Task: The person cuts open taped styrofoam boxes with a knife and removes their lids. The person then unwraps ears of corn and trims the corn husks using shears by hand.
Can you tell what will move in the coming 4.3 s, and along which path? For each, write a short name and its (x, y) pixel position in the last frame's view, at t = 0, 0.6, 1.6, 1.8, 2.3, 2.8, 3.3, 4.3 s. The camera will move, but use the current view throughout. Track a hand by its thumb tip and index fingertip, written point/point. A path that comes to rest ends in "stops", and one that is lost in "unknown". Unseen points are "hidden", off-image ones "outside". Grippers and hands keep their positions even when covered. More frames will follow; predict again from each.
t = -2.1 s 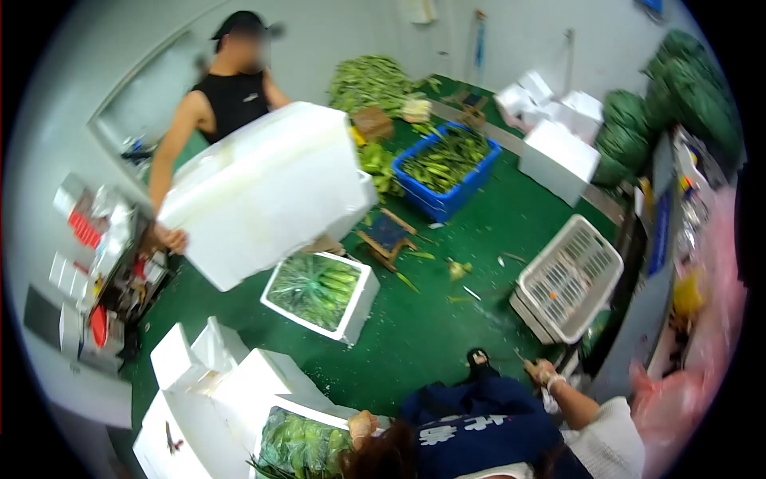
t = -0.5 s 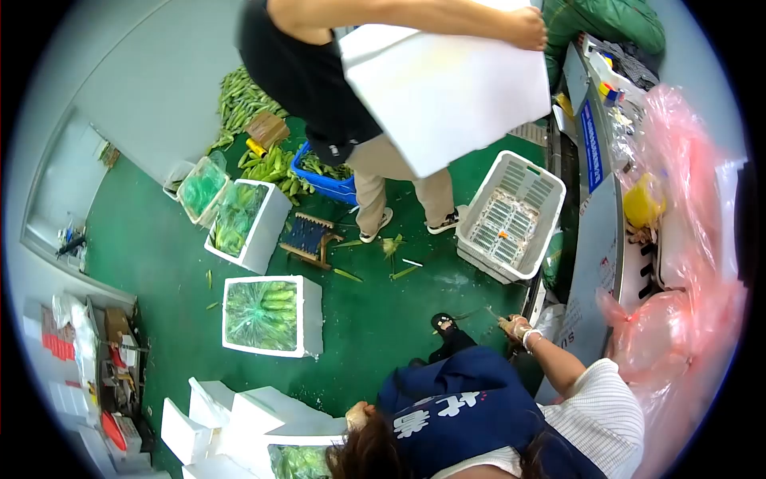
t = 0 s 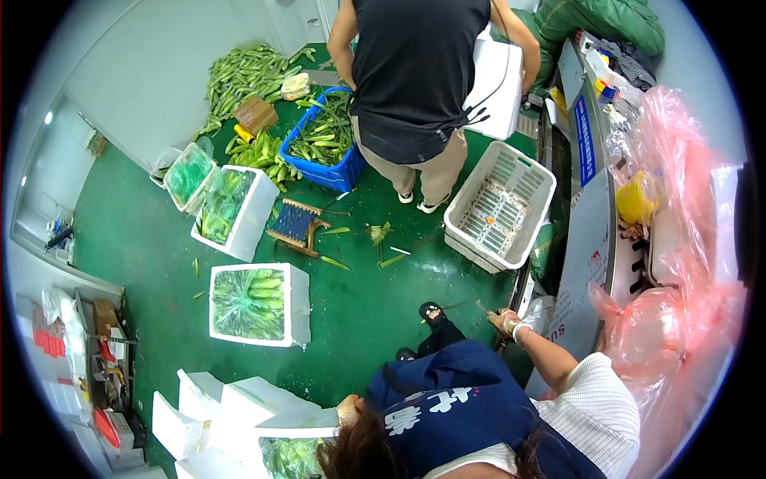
curved knife: (483, 308) (463, 304) (482, 306) (489, 282) (502, 244) (463, 228) (475, 223) (496, 214)
left hand: (354, 395)/(356, 401) (350, 400)/(354, 404) (350, 378)/(352, 383) (362, 358)/(361, 365) (357, 296)/(355, 299) (352, 177)/(351, 184) (458, 135)/(456, 137) (507, 125)/(506, 123)
right hand: (486, 317)/(493, 319) (468, 309)/(476, 313) (483, 316)/(492, 314) (491, 302)/(499, 301) (494, 258)/(497, 262) (453, 232)/(455, 239) (448, 223)/(446, 228) (490, 208)/(492, 214)

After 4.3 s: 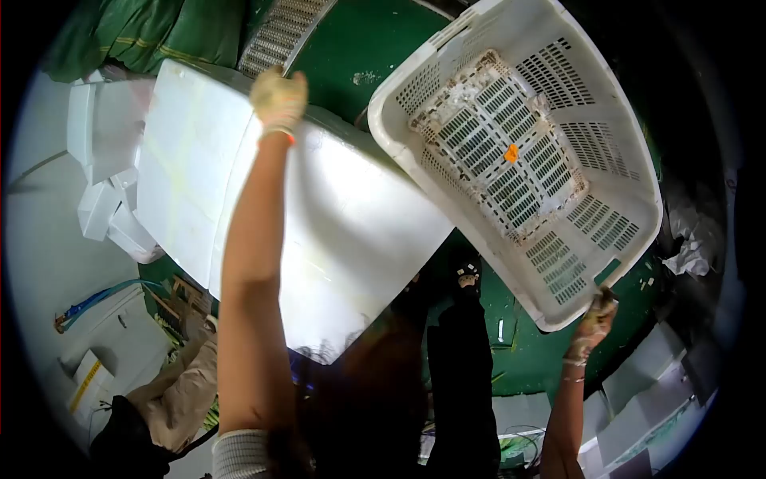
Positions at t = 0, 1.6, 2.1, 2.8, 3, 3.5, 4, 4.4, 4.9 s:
curved knife: (602, 291) (524, 293) (264, 9) (278, 19) (416, 54) (446, 91) (266, 97) (275, 61) (260, 54)
white plastic basket: (517, 158) (533, 222) stops
styrofoam box of bagged corn: (335, 245) (335, 245) (260, 125) (283, 176) (306, 190) (334, 211) (336, 227) (338, 223) (346, 223)
white styrofoam lid: (329, 239) (329, 239) (258, 127) (284, 173) (305, 187) (328, 209) (337, 212) (342, 214) (350, 215)
left hand: (306, 72)/(294, 71) (471, 210)/(471, 212) (233, 49)/(229, 52) (292, 50)/(285, 53) (407, 96)/(411, 96) (387, 257)/(380, 253) (409, 327)/(411, 321) (382, 337)/(386, 316) (376, 329)/(376, 318)
right hand: (587, 294)/(591, 287) (523, 294)/(524, 288) (262, 37)/(265, 38) (314, 59)/(316, 58) (418, 103)/(419, 102) (450, 124)/(448, 125) (295, 118)/(298, 111) (283, 70)/(281, 65) (274, 62)/(284, 53)

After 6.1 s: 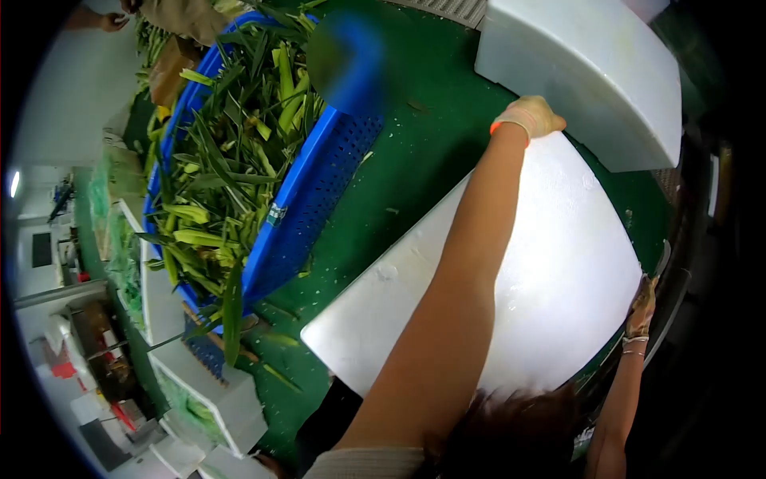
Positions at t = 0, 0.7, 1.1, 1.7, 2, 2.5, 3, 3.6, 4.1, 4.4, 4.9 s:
curved knife: (662, 263) (628, 220) (645, 270) (271, 166) (352, 231) (629, 392) (604, 331) (592, 318) (434, 439) (467, 441) (446, 426)
styrofoam box of bagged corn: (479, 281) (447, 285) (464, 292) (453, 315) stops
white styrofoam lid: (485, 285) (447, 288) (472, 295) (462, 320) stops
blue basket of corn husks: (251, 168) (251, 168) (251, 168) (261, 177) (293, 200) (278, 179) (268, 171) (268, 171) (268, 171) (268, 171) (258, 202)
left hand: (563, 123)/(546, 122) (439, 106)/(433, 107) (484, 126)/(477, 130) (264, 301)/(252, 290) (291, 345)/(283, 332) (310, 344)/(294, 323) (571, 336)/(586, 314) (571, 338)/(581, 314) (521, 384)/(534, 357) (292, 418)/(295, 400) (272, 426)/(277, 419)
right hand: (651, 284)/(646, 274) (632, 237)/(628, 228) (632, 268)/(636, 260) (288, 185)/(289, 175) (357, 239)/(361, 228) (602, 417)/(614, 408) (590, 353)/(584, 348) (573, 342)/(569, 338) (422, 454)/(422, 447) (447, 452)/(447, 446) (424, 441)/(422, 435)

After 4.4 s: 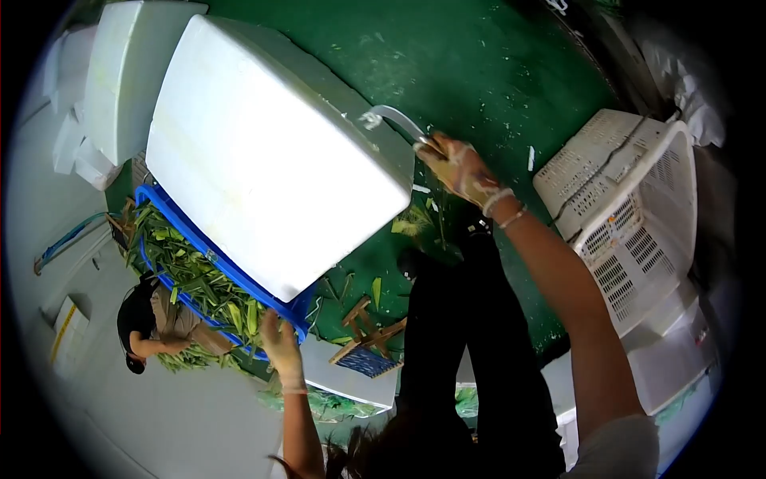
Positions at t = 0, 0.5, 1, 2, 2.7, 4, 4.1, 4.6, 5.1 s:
curved knife: (405, 123) (395, 150) (443, 204) (346, 261) (289, 311) (176, 149) (178, 146) (219, 194) (310, 265)
blue basket of corn husks: (215, 273) (221, 281) (223, 283) (225, 268) (224, 274) (185, 257) (186, 257) (191, 261) (186, 289)
left hand: (285, 321)/(271, 310) (363, 345)/(358, 336) (318, 343)/(303, 333) (298, 342)/(285, 338) (297, 346)/(281, 339) (174, 214)/(171, 215) (174, 212)/(171, 214) (172, 213)/(172, 213) (219, 311)/(205, 305)
right hand: (417, 156)/(425, 152) (425, 182)/(419, 182) (440, 238)/(441, 233) (327, 270)/(328, 269) (297, 330)/(307, 329) (183, 167)/(192, 161) (186, 164)/(195, 158) (223, 212)/(232, 211) (310, 288)/(316, 285)

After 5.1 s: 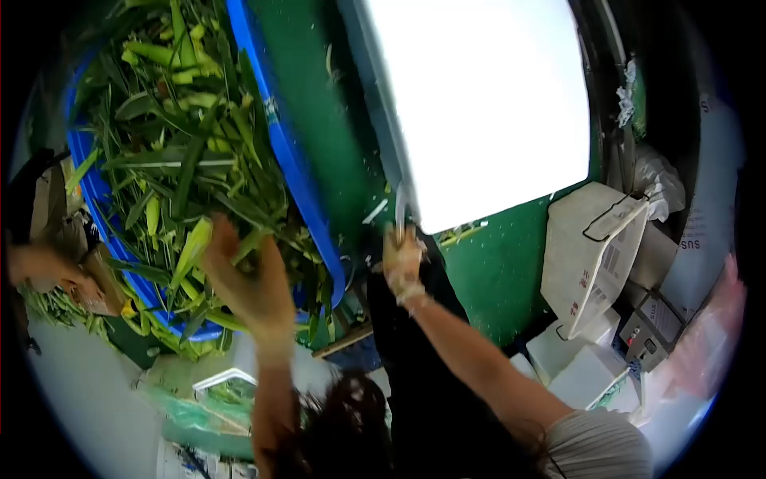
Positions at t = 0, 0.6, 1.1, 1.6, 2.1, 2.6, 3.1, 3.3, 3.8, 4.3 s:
curved knife: (400, 210) (556, 193) (568, 158) hidden outside (642, 105) (697, 335) (598, 445) hidden hidden
white styrofoam lid: (485, 102) (485, 102) (429, 5) hidden hidden hidden (692, 144) (670, 353) (630, 454) hidden
blue basket of corn husks: (197, 162) (204, 165) (177, 137) (159, 166) stops
left hand: (275, 239)/(232, 219) (333, 242)/(324, 239) (338, 259)/(303, 255) unknown
right hand: (388, 241)/(395, 239) (551, 193)/(543, 201) (580, 153)/(566, 154) unknown

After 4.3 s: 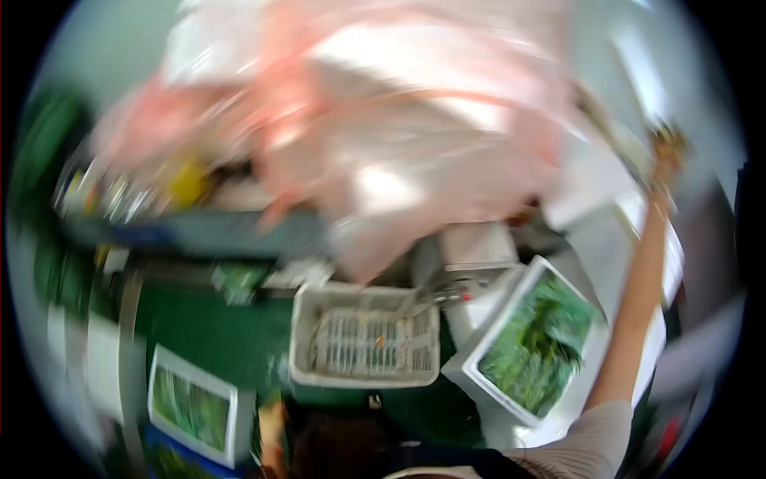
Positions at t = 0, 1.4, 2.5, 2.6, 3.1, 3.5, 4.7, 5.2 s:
curved knife: hidden (86, 320) (107, 321) (112, 325) (97, 365) (96, 369) (121, 322) (135, 332)
taped white styrofoam box: (84, 359) (84, 359) (121, 366) (123, 367) (135, 380) stops
left hand: (281, 399)/(287, 410) (136, 362)/(140, 365) (108, 357)/(104, 361) (104, 355)/(101, 360) (104, 356)/(101, 361) (104, 356)/(101, 361) (104, 358)/(103, 364) (119, 373)/(119, 379)
right hand: (653, 135)/(658, 131) (90, 321)/(90, 319) (109, 320)/(109, 317) (114, 324)/(116, 322) (102, 363)/(103, 361) (102, 365)/(102, 363) (123, 312)/(124, 314) (142, 338)/(139, 337)

